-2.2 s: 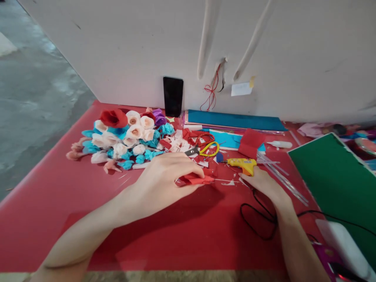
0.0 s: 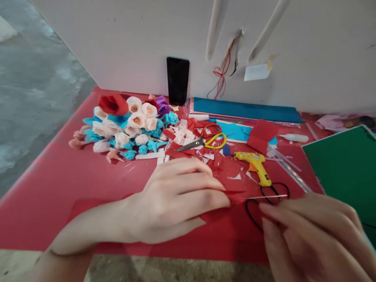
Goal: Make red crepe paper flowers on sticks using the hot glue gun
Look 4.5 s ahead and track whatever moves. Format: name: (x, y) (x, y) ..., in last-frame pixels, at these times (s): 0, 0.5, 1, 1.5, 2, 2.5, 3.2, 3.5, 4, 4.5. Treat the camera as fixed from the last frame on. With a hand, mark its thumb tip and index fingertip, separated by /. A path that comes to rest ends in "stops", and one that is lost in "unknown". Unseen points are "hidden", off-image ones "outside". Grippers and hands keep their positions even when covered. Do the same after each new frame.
red crepe paper flower on a stick: (222, 204) (225, 210) (232, 187) (235, 176) (233, 169) (226, 166) (225, 168) (232, 165) (232, 175) (229, 174)
left hand: (217, 207)/(226, 206) (221, 208)/(228, 211) (224, 196)/(243, 158) (234, 194)/(231, 189) (228, 190)/(227, 179) (225, 182)/(214, 184) (227, 176)/(220, 183) (231, 187)/(226, 180) (233, 198)/(236, 198) (240, 200)/(233, 198)
right hand: (265, 218)/(269, 192) (234, 213)/(229, 205) (238, 200)/(232, 198) (236, 197)/(234, 196) (231, 190)/(225, 185) (226, 188)/(217, 182) (225, 189)/(211, 182) (234, 186)/(225, 186) (241, 200)/(236, 208) (246, 201)/(242, 213)

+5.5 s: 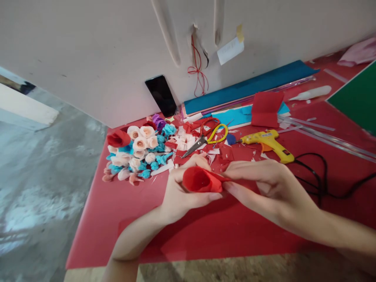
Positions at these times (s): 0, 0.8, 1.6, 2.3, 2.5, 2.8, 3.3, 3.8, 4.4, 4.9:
red crepe paper flower on a stick: (201, 180) (192, 181) (196, 192) (196, 193) (197, 190) (206, 188) (208, 186) (204, 186) (204, 188) (201, 186)
left hand: (220, 197)/(214, 189) (206, 191)/(202, 179) (225, 209)/(229, 190) (218, 203)/(217, 182) (224, 204)/(224, 179) (227, 214)/(228, 180) (222, 190)/(223, 180) (217, 189)/(218, 181) (216, 190)/(219, 183) (211, 189)/(214, 183)
right hand: (226, 185)/(224, 198) (239, 182)/(230, 186) (236, 188)/(226, 193) (227, 188)/(220, 185) (230, 186)/(224, 187) (239, 184)/(234, 186) (235, 181)/(232, 184) (230, 182)/(227, 183) (229, 184)/(228, 183) (239, 187)/(235, 185)

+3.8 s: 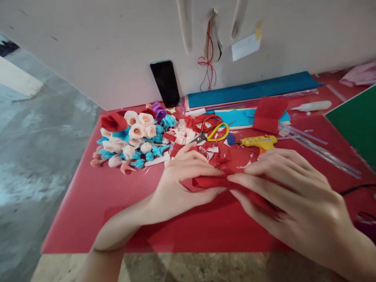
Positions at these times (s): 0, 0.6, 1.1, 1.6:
red crepe paper flower on a stick: (209, 183) (208, 185) (207, 183) (193, 171)
left hand: (222, 187)/(224, 179) (220, 188)/(226, 181) (217, 186)/(221, 180) (202, 173)/(205, 169)
right hand: (238, 182)/(235, 182) (237, 184)/(237, 182) (250, 188)/(246, 185) (270, 150)/(273, 142)

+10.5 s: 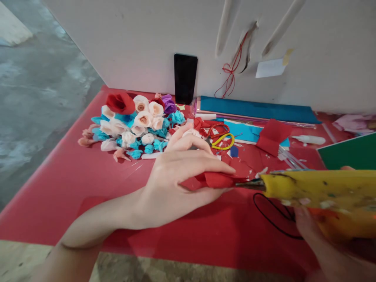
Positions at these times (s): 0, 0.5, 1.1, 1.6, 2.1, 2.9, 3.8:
red crepe paper flower on a stick: (217, 180) (219, 175) (226, 182) (230, 193) (229, 193) stops
yellow hot glue gun: hidden (320, 163) (280, 169) stops
left hand: (224, 179)/(232, 174) (222, 174)/(229, 172) (233, 184)/(236, 184) (239, 196)/(246, 191) (237, 202)/(247, 195) (244, 205)/(245, 196) (247, 209)/(246, 197)

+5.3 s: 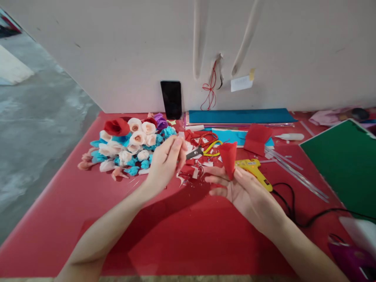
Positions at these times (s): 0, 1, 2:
red crepe paper flower on a stick: (229, 157) (209, 197) (235, 199)
left hand: (186, 144)/(190, 155) (213, 198)/(224, 193) (220, 199)/(229, 192)
right hand: (232, 169)/(215, 172) (235, 197)/(225, 188) (222, 201)/(220, 193)

